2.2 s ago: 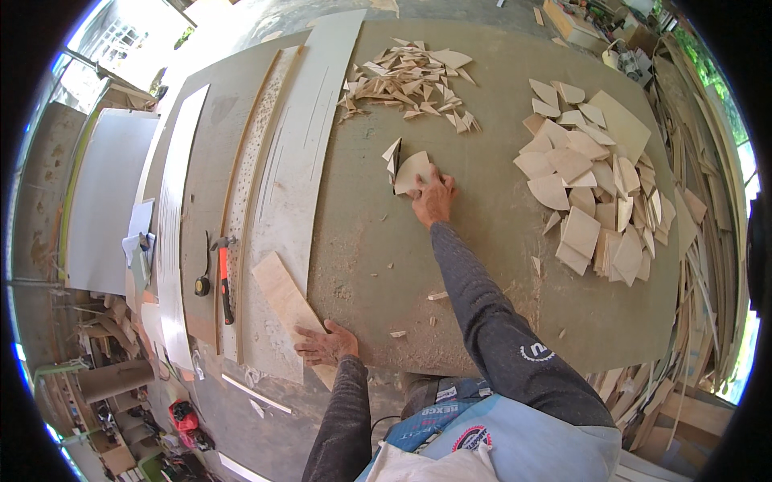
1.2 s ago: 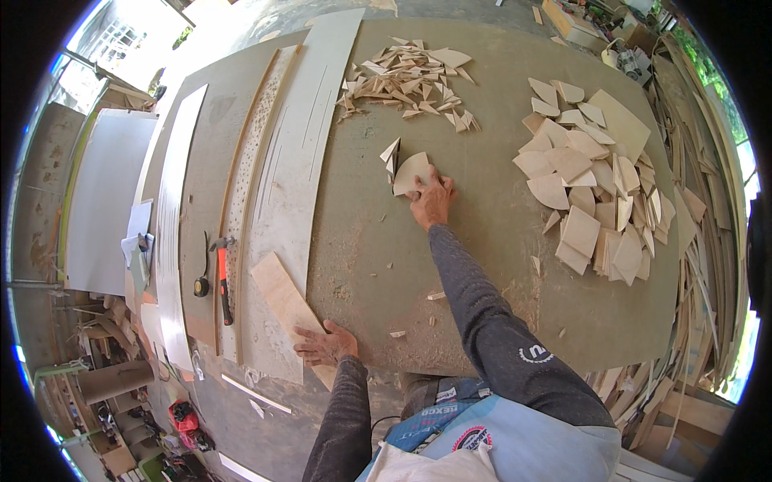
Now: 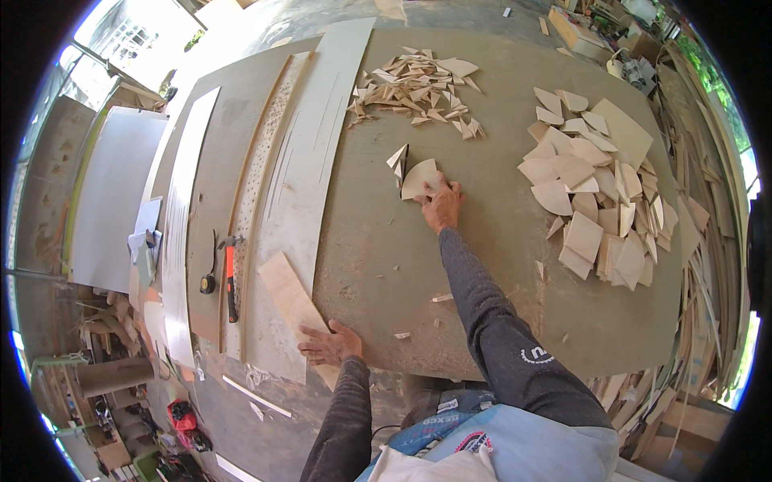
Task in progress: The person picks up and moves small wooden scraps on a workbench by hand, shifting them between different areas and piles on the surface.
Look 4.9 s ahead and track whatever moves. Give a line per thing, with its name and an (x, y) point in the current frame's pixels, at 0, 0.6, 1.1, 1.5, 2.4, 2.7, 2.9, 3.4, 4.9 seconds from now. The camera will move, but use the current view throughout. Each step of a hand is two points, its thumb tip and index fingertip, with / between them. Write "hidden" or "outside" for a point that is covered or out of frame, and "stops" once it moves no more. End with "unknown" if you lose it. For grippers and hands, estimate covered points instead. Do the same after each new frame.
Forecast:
quarter-round plywood piece: (420, 180) (421, 177) (423, 175) (427, 171) (443, 187) (466, 249) (534, 205) hidden hidden
long flat plywood strip: (296, 308) (296, 308) (296, 308) (296, 308) (296, 308) (296, 308) (295, 308) (295, 310) (491, 295)
thin wood sliver: (443, 298) (443, 298) (443, 298) (443, 298) (443, 298) (443, 298) (443, 298) (443, 298) (540, 273)
left hand: (332, 323)/(298, 330) (330, 324)/(298, 330) (330, 323)/(298, 329) (331, 323)/(298, 330) (333, 321)/(299, 327) (331, 317)/(299, 324) (328, 315)/(296, 320) (323, 323)/(294, 321) (466, 329)/(465, 295)
right hand: (418, 201)/(424, 188) (418, 198)/(423, 187) (418, 195)/(425, 183) (419, 189)/(427, 179) (452, 212)/(458, 174) (478, 273)/(478, 229) (539, 233)/(560, 187) (579, 278)/(584, 278) (620, 342)/(643, 329)

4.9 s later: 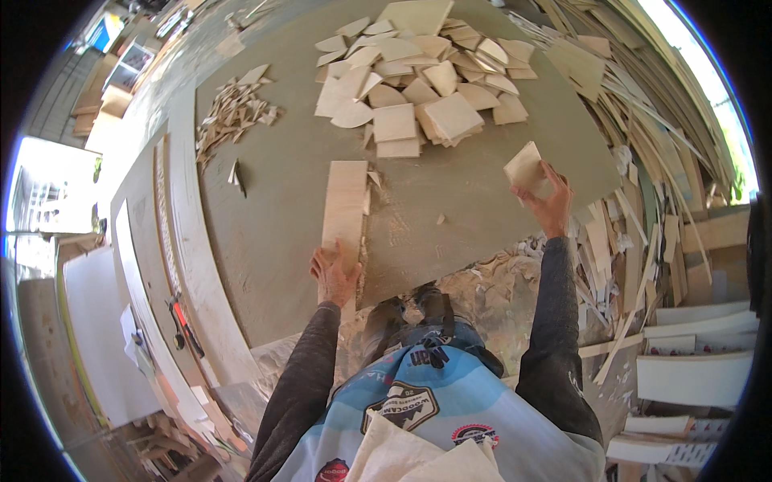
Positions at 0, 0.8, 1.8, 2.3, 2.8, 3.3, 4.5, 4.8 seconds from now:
long flat plywood strip: (343, 225) (500, 200) (245, 292) (248, 308) (248, 306) (246, 305) (240, 254) (238, 248)
square plywood piece: (525, 167) hidden (406, 221) (305, 242) (312, 241) (277, 203) (316, 180) (315, 180)
left hand: (358, 267)/(336, 239) (471, 244)/(481, 201) (279, 317)/(252, 311) (270, 312)/(250, 325) (271, 312)/(250, 325) (273, 312)/(251, 326) (260, 272)/(238, 260) (256, 265)/(235, 253)
right hand: (513, 190)/(542, 163) (588, 321)/(589, 317) (406, 244)/(418, 199) (325, 246)/(327, 225) (332, 239)/(305, 230) (292, 217)/(284, 188) (319, 199)/(332, 171) (317, 199)/(332, 171)

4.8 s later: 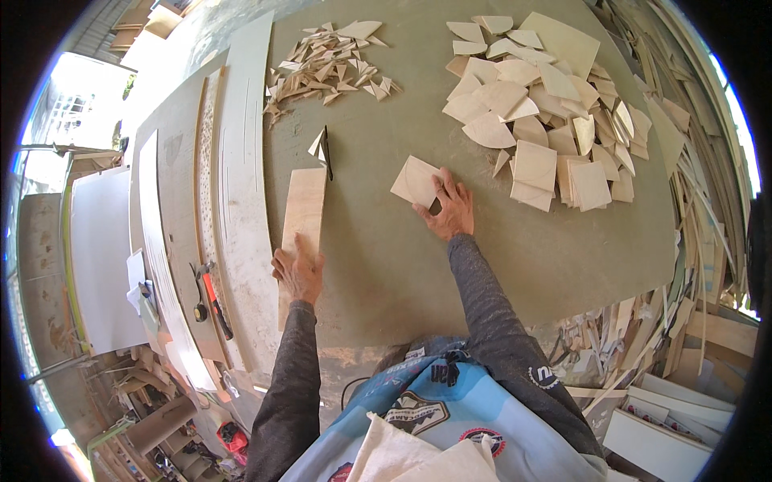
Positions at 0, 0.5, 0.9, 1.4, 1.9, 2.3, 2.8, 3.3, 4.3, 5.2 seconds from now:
long flat plywood strip: (302, 233) (279, 163) (249, 193) (306, 274) (261, 364) (285, 310) stops
square plywood piece: (416, 182) (416, 181) (419, 180) (420, 180) (417, 179) (359, 198) (356, 188) stops
small cluster of triangular offcuts: (318, 146) (303, 97) hidden hidden hidden hidden hidden hidden hidden hidden
left hand: (320, 257)/(295, 237) (293, 174)/(271, 156) (265, 204)/(239, 197) (316, 309)/(299, 277) (291, 380)/(263, 372) (314, 316)/(285, 320) stops
right hand: (416, 205)/(436, 177) (413, 205)/(434, 176) (415, 205)/(434, 176) (419, 204)/(438, 175) (415, 207)/(434, 183) (371, 218)/(375, 187) (370, 207)/(366, 175) (367, 206)/(365, 176) stops

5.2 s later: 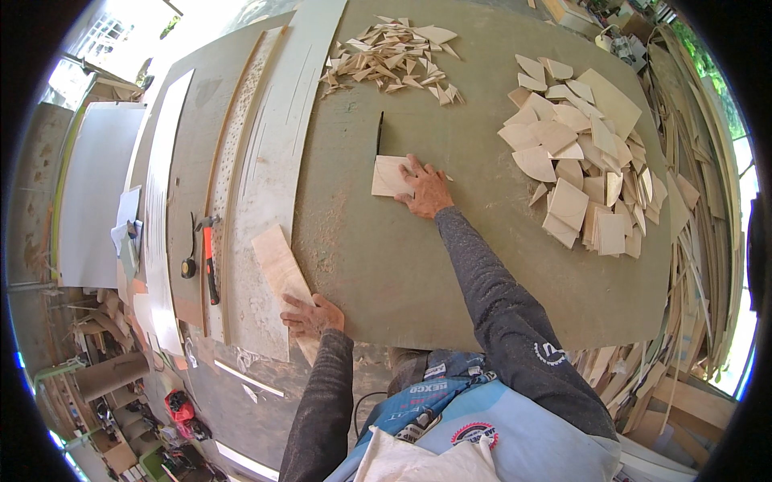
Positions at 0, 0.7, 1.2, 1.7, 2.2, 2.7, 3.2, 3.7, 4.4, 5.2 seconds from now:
square plywood piece: (392, 176) (391, 177) (390, 173) (390, 172) (387, 165) (389, 171) (387, 167) (386, 170) (385, 165) (387, 160)
right hand: (399, 198)/(403, 168) (399, 200)/(402, 169) (397, 196)/(403, 166) (396, 193)/(402, 165) (393, 186)/(402, 158) (392, 193)/(401, 164) (391, 187)/(401, 160) (389, 192)/(400, 164) (388, 186)/(399, 158) (390, 181)/(401, 154)

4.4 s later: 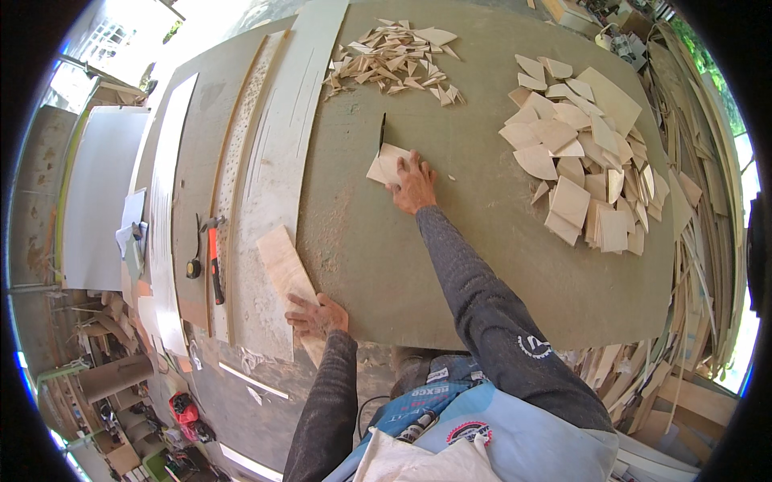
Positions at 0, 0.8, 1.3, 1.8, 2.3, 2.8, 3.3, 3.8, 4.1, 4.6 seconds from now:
square plywood piece: (388, 166) (390, 161) (393, 150) (396, 145) (398, 170) (396, 166) (396, 169) (395, 164) stops
right hand: (391, 187)/(402, 160) (393, 182)/(404, 155) (395, 170)/(405, 143) (402, 170)/(408, 143) (402, 195)/(405, 169) (398, 191)/(403, 165) (400, 195)/(403, 169) (397, 188)/(403, 164) stops

